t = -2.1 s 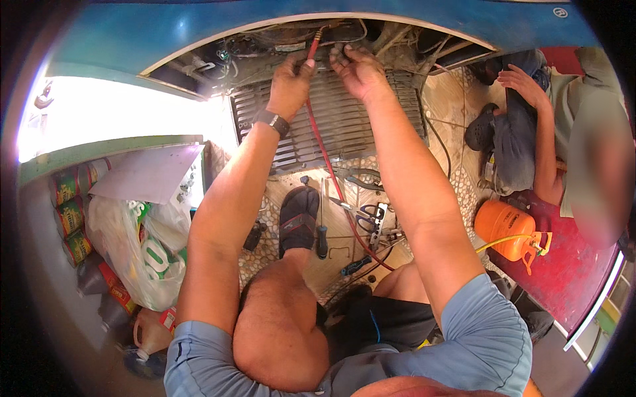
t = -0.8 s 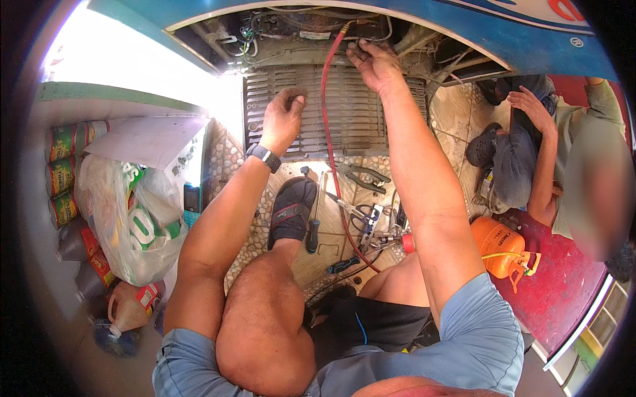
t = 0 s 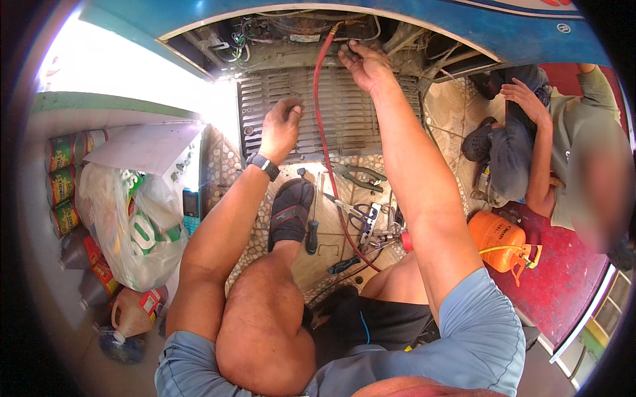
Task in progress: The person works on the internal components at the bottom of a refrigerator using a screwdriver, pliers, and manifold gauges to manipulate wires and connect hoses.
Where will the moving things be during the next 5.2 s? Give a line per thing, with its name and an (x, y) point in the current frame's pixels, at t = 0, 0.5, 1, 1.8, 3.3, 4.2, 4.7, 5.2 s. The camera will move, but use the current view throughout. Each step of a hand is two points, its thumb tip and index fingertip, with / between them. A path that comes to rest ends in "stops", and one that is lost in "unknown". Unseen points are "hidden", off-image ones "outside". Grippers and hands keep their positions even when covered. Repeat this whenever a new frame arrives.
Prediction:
blue-handled scissors: (358, 214) (358, 214) (358, 214) (354, 199) (352, 81) (351, 79) (357, 84) (353, 78)
left hand: (298, 108)/(298, 102) (294, 124)/(294, 118) (315, 171)/(311, 165) (319, 151)/(317, 148) (301, 114)/(298, 114) (318, 107)/(314, 105) (328, 107)/(326, 104) (317, 111)/(314, 108)
right hand: (354, 42)/(355, 39) (330, 157)/(333, 150) (365, 237)/(369, 235) (356, 202)/(359, 184) (355, 55)/(355, 56) (352, 57)/(365, 54) (352, 57)/(363, 56) (356, 52)/(371, 48)

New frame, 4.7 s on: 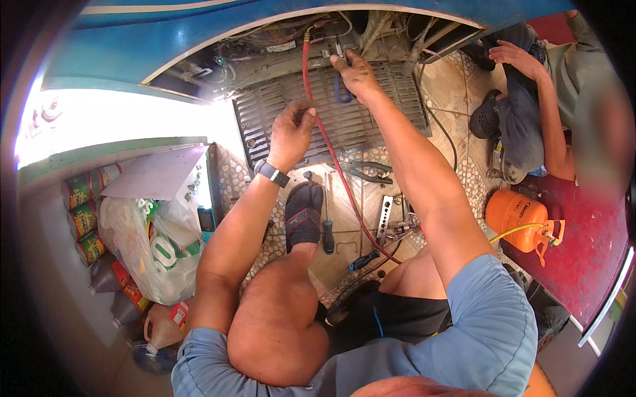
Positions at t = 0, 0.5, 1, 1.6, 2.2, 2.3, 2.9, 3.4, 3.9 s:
blue-handled scissors: (341, 81) (337, 75) (328, 73) (342, 76) (342, 85) (337, 81) (330, 83) (334, 75) (330, 75)
left hand: (314, 111)/(313, 107) (303, 117)/(301, 114) (288, 124)/(287, 118) (300, 120)/(299, 115) (308, 120)/(308, 118) (289, 128)/(289, 125) (293, 125)/(293, 122) (289, 117)/(285, 113) (292, 117)/(290, 113)
right hand: (330, 56)/(344, 52) (335, 50)/(351, 42) (325, 53)/(336, 41) (335, 56)/(344, 46) (334, 61)/(340, 54) (325, 56)/(330, 52) (322, 59)/(336, 48) (324, 55)/(337, 44) (325, 52)/(340, 44)

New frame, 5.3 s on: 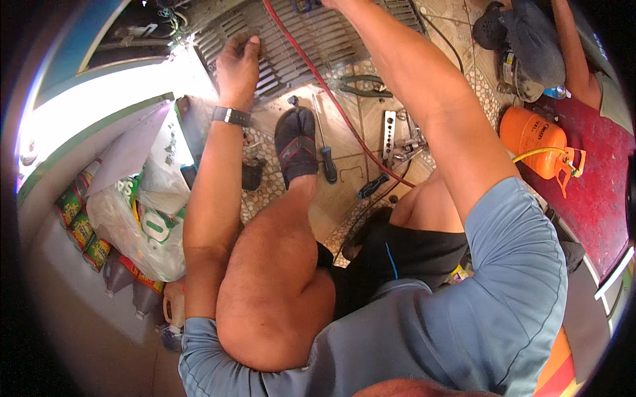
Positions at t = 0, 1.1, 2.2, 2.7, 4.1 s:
blue-handled scissors: (303, 5) (265, 5) (427, 97) (429, 107) (426, 117)
left hand: (256, 38)/(255, 37) (234, 59)/(234, 59) outside outside (320, 60)/(319, 67)
right hand: outside outside (425, 99)/(431, 88) (435, 111)/(436, 97) (439, 110)/(443, 95)

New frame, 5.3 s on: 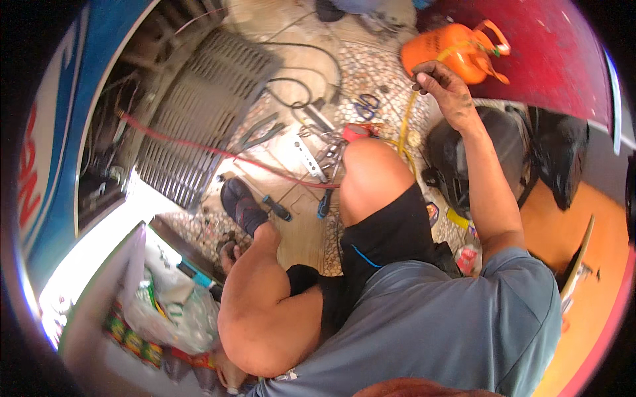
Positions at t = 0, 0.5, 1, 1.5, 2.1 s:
yellow gas torch: (458, 217) (458, 217) (458, 217) (501, 230) (567, 261)
clear plastic bottle with red label: (467, 258) (467, 258) (479, 248) (477, 258) (477, 258)
left hand: (263, 238)/(263, 237) (267, 238)/(264, 237) (256, 236)/(252, 234) (188, 143)/(180, 142) (458, 233)/(531, 191)
right hand: (420, 77)/(414, 74) (442, 210)/(438, 210) (467, 243)/(464, 254) (502, 236)/(503, 243) (565, 241)/(580, 243)

